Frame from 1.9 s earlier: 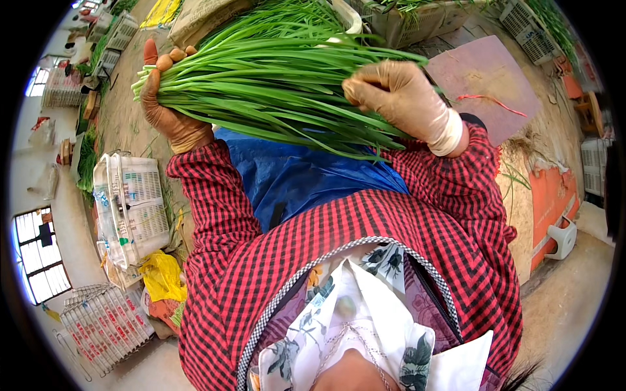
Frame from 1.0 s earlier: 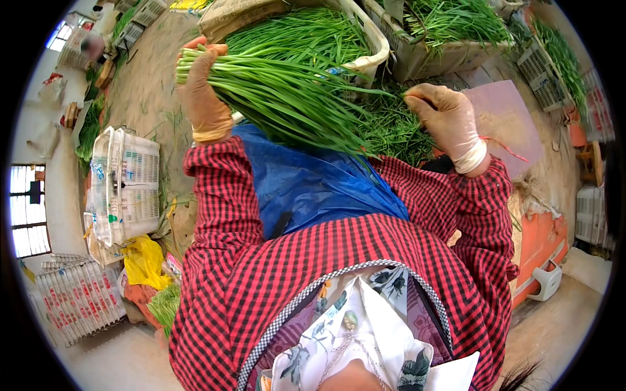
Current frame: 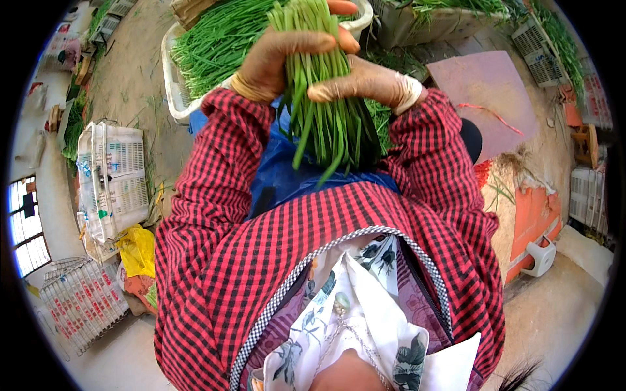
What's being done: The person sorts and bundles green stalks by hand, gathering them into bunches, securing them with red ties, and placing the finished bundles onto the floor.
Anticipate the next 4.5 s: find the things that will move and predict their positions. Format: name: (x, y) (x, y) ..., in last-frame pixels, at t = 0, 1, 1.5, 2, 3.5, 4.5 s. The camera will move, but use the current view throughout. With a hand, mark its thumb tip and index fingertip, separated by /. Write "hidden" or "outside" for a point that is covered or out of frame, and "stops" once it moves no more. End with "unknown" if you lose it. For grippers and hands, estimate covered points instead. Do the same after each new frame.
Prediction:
bunch of green chives: (323, 88) (308, 41) (554, 120) (479, 123) (489, 119) (463, 78)
left hand: (320, 39)/(341, 4) outside (564, 101)/(565, 96) (468, 93)/(452, 74) (317, 21)/outside outside
right hand: (314, 103)/(296, 75) (313, 60)/outside (536, 130)/(566, 108) (472, 113)/(493, 102) (484, 119)/(504, 106) (441, 52)/(454, 17)

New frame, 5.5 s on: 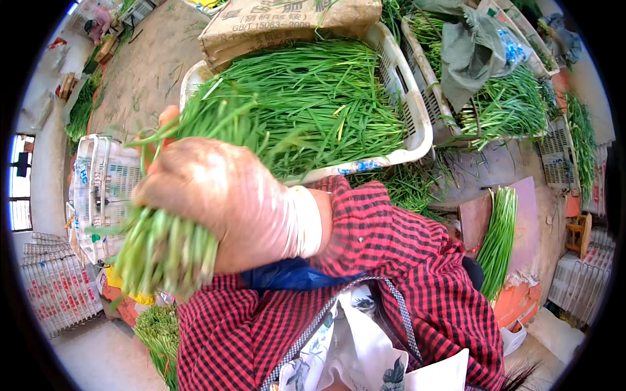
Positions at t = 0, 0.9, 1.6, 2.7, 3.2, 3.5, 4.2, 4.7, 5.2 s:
bunch of green chives: (201, 166) (464, 268) (420, 221) (442, 205) (411, 217) (423, 227) (386, 194) (324, 256) (318, 247)
left hand: (268, 151)/(267, 134) (437, 222)/(457, 225) (456, 224)/(469, 224) (440, 259)/(454, 266) (421, 226)/(422, 233) (422, 233)/(426, 236) (321, 263)/(334, 225) (293, 314)/(303, 280) (281, 311)/(290, 285)
right hand: (186, 244)/(146, 180) (449, 268)/(462, 230) (421, 228)/(423, 219) (467, 222)/(472, 212) (399, 263)/(417, 248) (431, 260)/(425, 245) (488, 176)/(468, 143) (394, 188)/(392, 191) (471, 154)/(457, 165)

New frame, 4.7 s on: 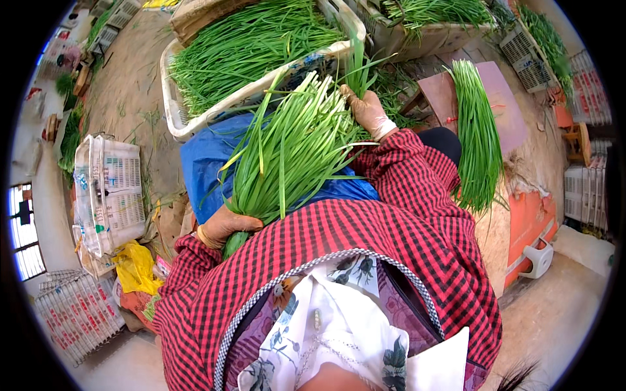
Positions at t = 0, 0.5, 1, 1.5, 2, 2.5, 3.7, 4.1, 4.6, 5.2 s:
bunch of green chives: (282, 156) (275, 150) (259, 140) (261, 138) (260, 134) (271, 138) (270, 147) (276, 150) (276, 148) (281, 149)
left hand: (260, 225)/(268, 190) (246, 222)/(257, 198) (247, 208)/(256, 185) (244, 211)/(249, 187) (253, 208)/(249, 183) (256, 207)/(256, 183) (244, 221)/(244, 186) (240, 225)/(240, 189) (245, 221)/(246, 185) (251, 219)/(254, 195)
right hand: (342, 87)/(347, 97) (416, 45)/(408, 61) (312, 95)/(316, 85) (399, 69)/(403, 64) (304, 118)/(317, 77) (312, 113)/(304, 89) (312, 111)/(312, 93) (362, 82)/(359, 86) (344, 64)/(335, 66) (346, 70)/(347, 71)

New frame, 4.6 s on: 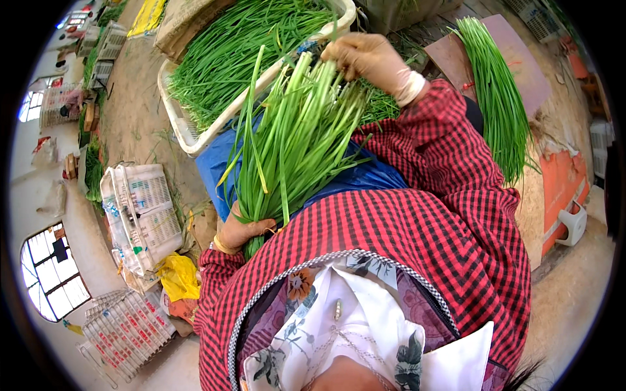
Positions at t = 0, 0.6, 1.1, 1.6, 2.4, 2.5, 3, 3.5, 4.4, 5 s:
bunch of green chives: (289, 147) (293, 148) (286, 144) (287, 140) (292, 143) (294, 139) (299, 146) (291, 142) (269, 134) (269, 135)
left hand: (270, 225)/(265, 189) (276, 222)/(275, 198) (271, 220)/(269, 193) (273, 221)/(267, 188) (275, 215)/(274, 196) (275, 213)/(276, 199) (279, 213)/(279, 203) (274, 215)/(273, 194) (263, 214)/(272, 198) (258, 212)/(265, 207)
right hand: (333, 50)/(326, 53) (339, 55)/(341, 55) (329, 93)/(333, 87) (359, 49)/(362, 44) (368, 35)/(371, 21) (335, 78)/(337, 53) (333, 96)/(319, 81) (395, 58)/(399, 40) (350, 46)/(350, 33) (321, 100)/(335, 76)

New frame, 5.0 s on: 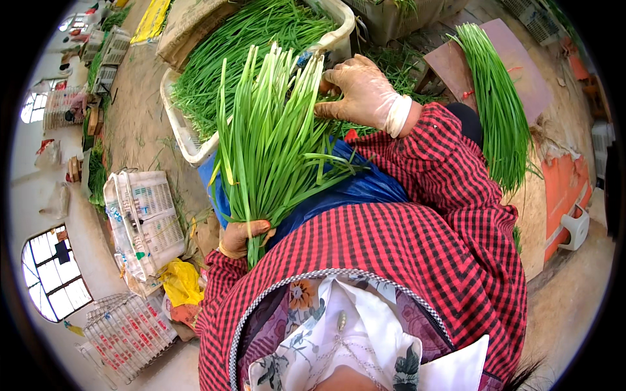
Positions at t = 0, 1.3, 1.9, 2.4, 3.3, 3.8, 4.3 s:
bunch of green chives: (269, 147) (253, 146) (266, 148) (262, 147) (261, 147) (279, 158) (285, 159)
left hand: (259, 222)/(266, 218) (243, 230)/(263, 223) (252, 230)/(271, 221) (257, 225)/(272, 211) (250, 230)/(258, 217) (270, 227)/(269, 209) (267, 229)/(266, 211)
right hand: (317, 113)/(331, 88) (380, 48)/(368, 47) (337, 89)/(345, 106) (332, 74)/(330, 64) (300, 95)/(300, 99) (350, 93)/(324, 45) (383, 26)/(375, 21)

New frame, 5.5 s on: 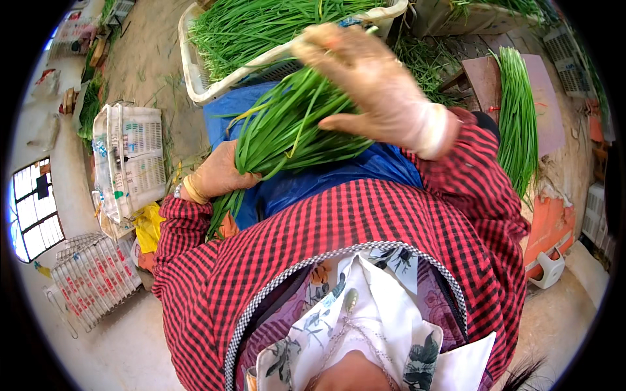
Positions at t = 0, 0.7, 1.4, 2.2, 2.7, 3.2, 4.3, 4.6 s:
bunch of green chives: (291, 122) (293, 106) (289, 113) (282, 110) (279, 125) (281, 116) (276, 120) (272, 130)
left hand: (263, 173)/(270, 156) (249, 150)/(256, 122) (242, 152)/(246, 120) (228, 147)/(234, 118) (232, 151)/(234, 125) (227, 145)/(231, 123) (223, 148)/(228, 126) (227, 153)/(235, 130)
right hand: (329, 112)/(296, 46) (381, 44)/(370, 53) (360, 99)/(373, 96) (329, 88)/(363, 78) (359, 122)/(366, 123) (350, 94)/(360, 59) (328, 86)/(339, 72) (298, 97)/(309, 88)

